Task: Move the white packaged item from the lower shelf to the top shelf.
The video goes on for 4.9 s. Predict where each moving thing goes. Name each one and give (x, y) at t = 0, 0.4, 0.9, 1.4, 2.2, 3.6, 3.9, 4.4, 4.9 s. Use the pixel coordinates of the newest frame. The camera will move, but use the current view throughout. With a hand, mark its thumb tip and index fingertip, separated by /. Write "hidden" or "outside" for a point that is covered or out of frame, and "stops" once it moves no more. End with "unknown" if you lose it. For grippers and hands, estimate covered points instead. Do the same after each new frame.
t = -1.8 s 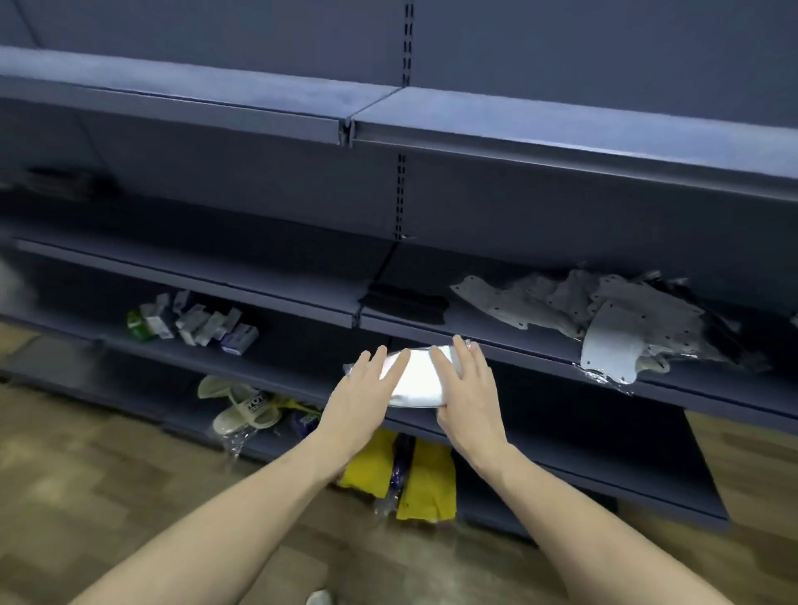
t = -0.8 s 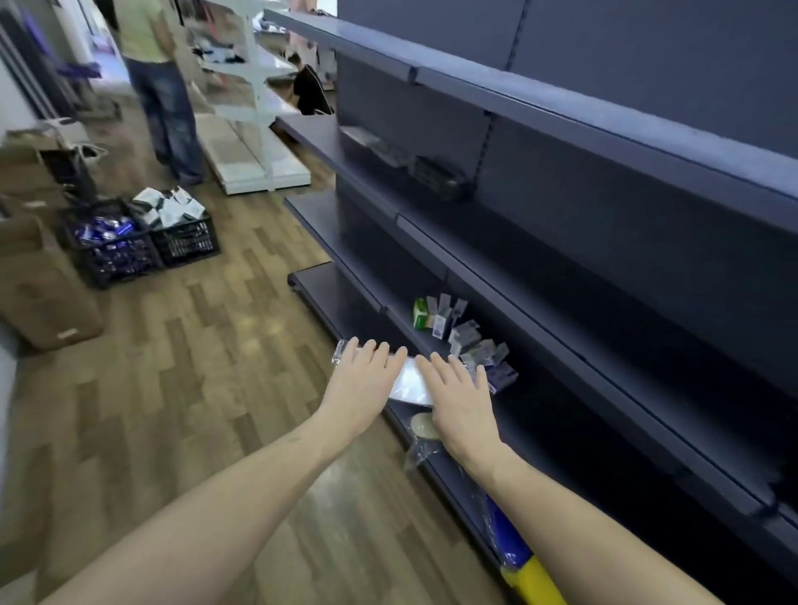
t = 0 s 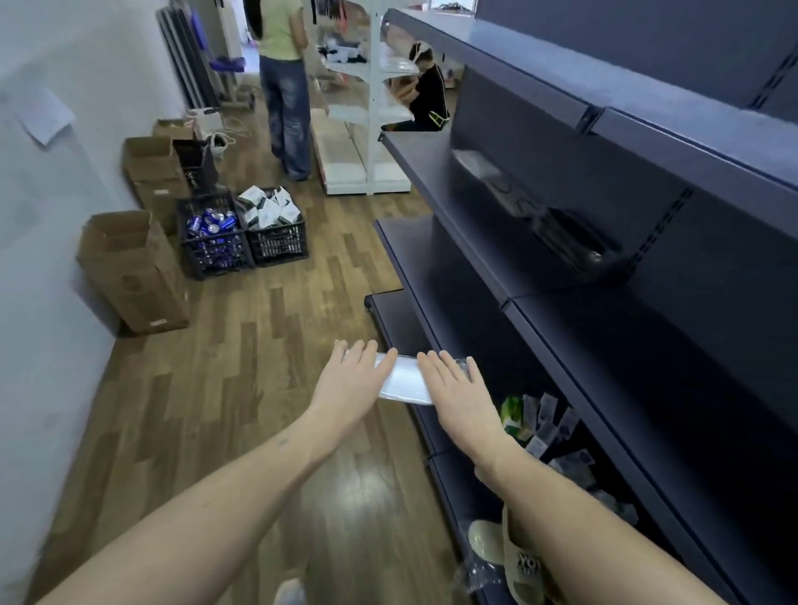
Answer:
white packaged masks: (405, 379) (370, 300) (395, 221) (396, 167) (450, 150) (466, 152) (466, 152) (466, 152) hidden
left hand: (358, 379)/(388, 340) (326, 312)/(352, 277) (355, 230)/(384, 206) (364, 168)/(380, 156) (430, 149)/(451, 134) (442, 153)/(453, 155) (411, 164)/(421, 167) (407, 204)/(424, 209) (400, 332)/(415, 347)
right hand: (455, 415)/(432, 370) (406, 320)/(390, 292) (421, 229)/(413, 213) (422, 189)/(412, 163) (454, 171)/(461, 148) (451, 158)/(465, 159) (418, 169)/(434, 170) (406, 216)/(428, 223) (391, 361)/(415, 379)

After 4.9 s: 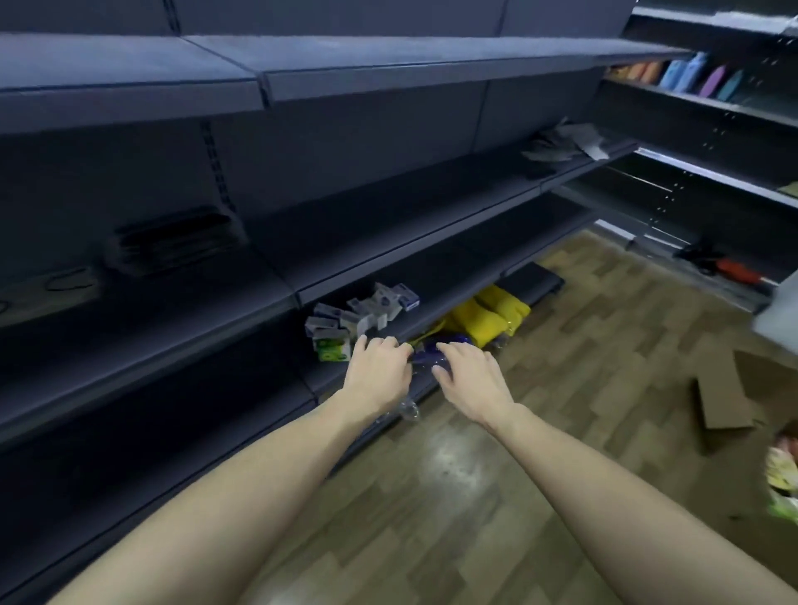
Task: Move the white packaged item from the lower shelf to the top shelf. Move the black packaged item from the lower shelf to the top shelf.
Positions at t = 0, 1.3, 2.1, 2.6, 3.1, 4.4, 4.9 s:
left hand: (405, 362)/(408, 352) (615, 236)/(614, 234) (593, 172)/(589, 161) (573, 157)/(556, 156) (570, 159)/(557, 157) (554, 155)/(549, 157) (557, 148)/(556, 151)
right hand: (435, 366)/(439, 345) (646, 252)/(648, 242) (604, 173)/(603, 163) (572, 152)/(561, 155) (562, 157)/(554, 155) (570, 152)/(566, 140) (568, 153)/(567, 135)

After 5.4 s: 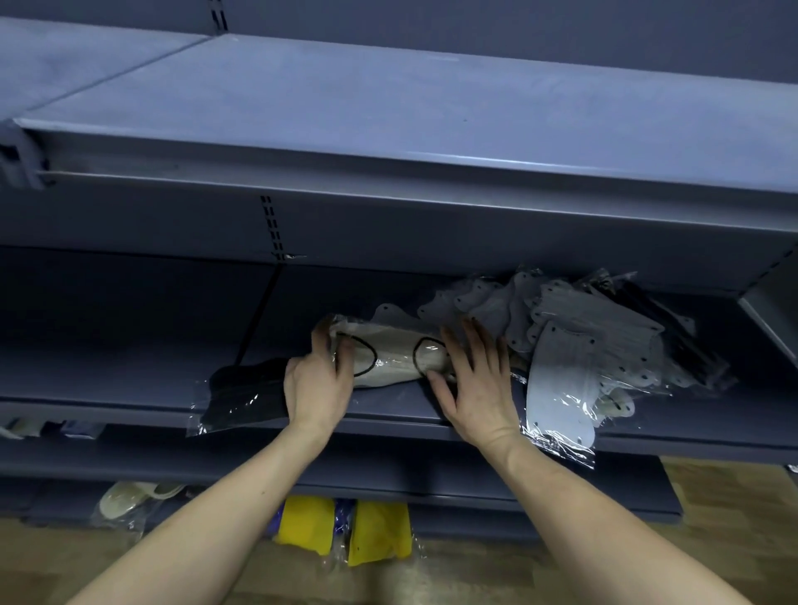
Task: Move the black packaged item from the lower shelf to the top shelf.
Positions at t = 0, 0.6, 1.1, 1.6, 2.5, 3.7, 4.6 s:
cream packaged mask with black loops: (390, 353) (386, 364) (381, 392) (387, 397) stops
pale packaged mask with black loops: (397, 318) (397, 318) (397, 318) (406, 335) (404, 338) (409, 358) (393, 357)
black packaged mask: (256, 393) (255, 367) (254, 353) stops
left hand: (343, 340)/(325, 319) (351, 381)/(338, 360) (342, 380)/(333, 354) (388, 365)/(390, 327) (379, 349)/(364, 340) (362, 374)/(369, 357) (412, 403)/(393, 361)
right hand: (434, 369)/(447, 329) (429, 375)/(431, 360) (431, 376)/(438, 362) (425, 377)/(434, 344) (422, 389)/(435, 353) (442, 375)/(458, 334) (436, 371)/(435, 358)

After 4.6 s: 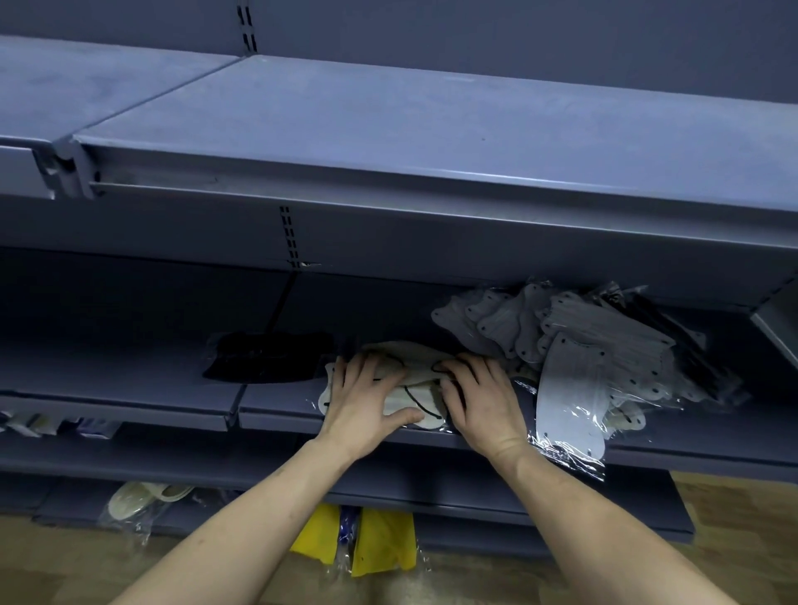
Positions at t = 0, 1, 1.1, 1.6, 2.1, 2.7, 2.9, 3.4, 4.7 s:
pale packaged mask with black loops: (407, 363) (410, 379) (409, 378) (416, 380) stops
black packaged mask: hidden hidden hidden hidden hidden hidden (479, 353) (450, 352) (400, 332)
left hand: (424, 409)/(405, 368) (412, 393)/(395, 371) (415, 389)/(406, 367) (423, 383)/(430, 359) (485, 351)/(483, 333) (491, 348)/(491, 343) (462, 331)/(461, 323) (398, 379)/(420, 368) (396, 338)/(392, 321)
right hand: (447, 379)/(446, 366) (446, 384)/(449, 376) (451, 380)/(456, 361) (444, 383)/(444, 369) (474, 375)/(497, 346) (470, 376)/(493, 340) (475, 375)/(483, 342) (464, 383)/(486, 332) (446, 381)/(455, 362)

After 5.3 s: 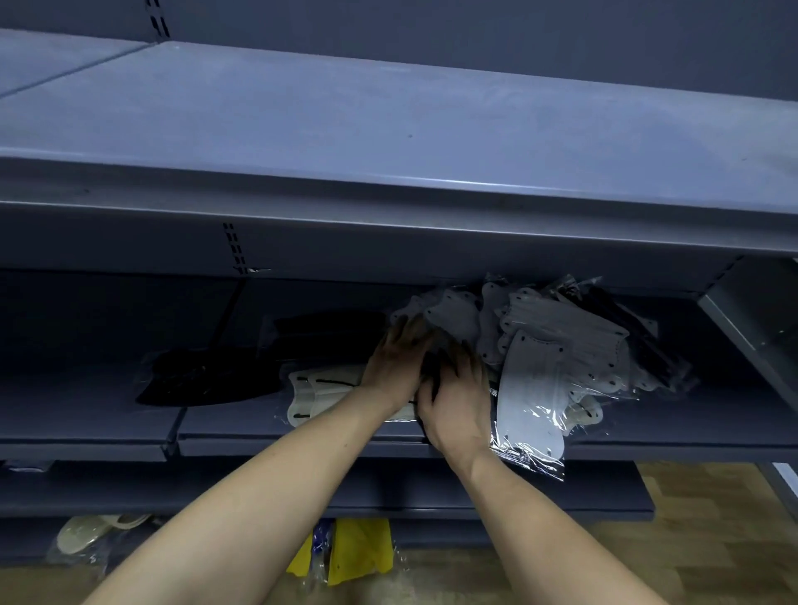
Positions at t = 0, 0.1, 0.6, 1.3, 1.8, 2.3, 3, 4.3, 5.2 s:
black packaged mask: (431, 363) (431, 363) (438, 352) (403, 348) (396, 356) (360, 334) (341, 335) (313, 332) (313, 332)
left hand: (433, 354)/(433, 324) (437, 351)/(438, 329) (431, 347)/(429, 343) (359, 354)/(378, 336) (380, 383)/(375, 354) (339, 348)/(341, 325) (396, 351)/(379, 326) (413, 332)/(417, 321) (425, 321)/(427, 322)
right hand: (434, 375)/(441, 356) (436, 374)/(444, 353) (436, 379)/(441, 351) (411, 390)/(429, 338) (409, 383)/(421, 344) (402, 387)/(412, 370) (418, 385)/(418, 372) (425, 385)/(435, 373) (431, 382)/(435, 358)

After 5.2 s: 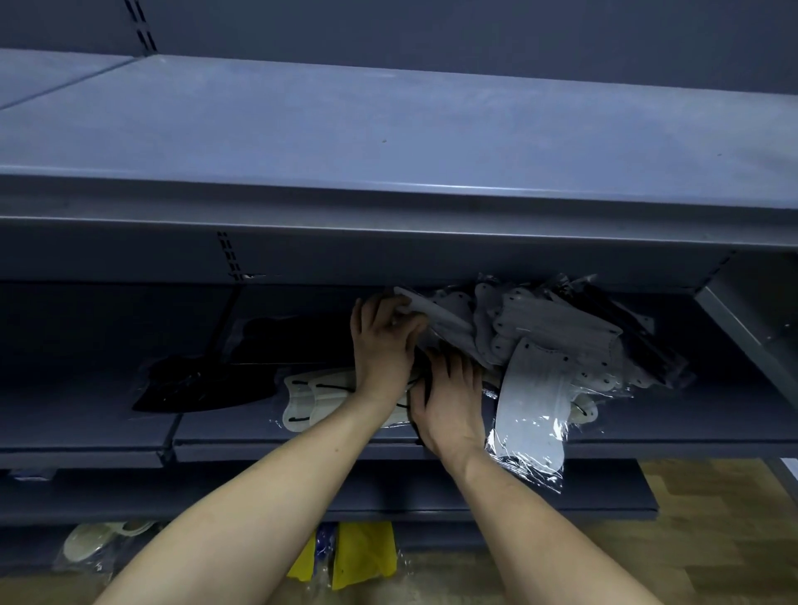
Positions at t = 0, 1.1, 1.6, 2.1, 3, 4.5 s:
black packaged mask: (206, 384) (206, 384) (206, 384) (206, 384) (212, 364) (279, 338)
black packaged mask: (299, 339) (299, 339) (299, 339) hidden hidden (220, 330)
black packaged mask: (420, 362) (367, 340) (347, 339) (319, 340) (288, 342) (287, 330)
left hand: (417, 322)/(419, 324) (380, 358)/(368, 327) (319, 353)/(340, 317) (303, 356)/(297, 336) (253, 375)/(218, 334) (267, 358)/(251, 314)
right hand: (425, 383)/(429, 360) (420, 388)/(420, 353) (406, 390)/(408, 377) (403, 385)/(404, 383) (317, 358)/(333, 336) (303, 353)/(329, 323)

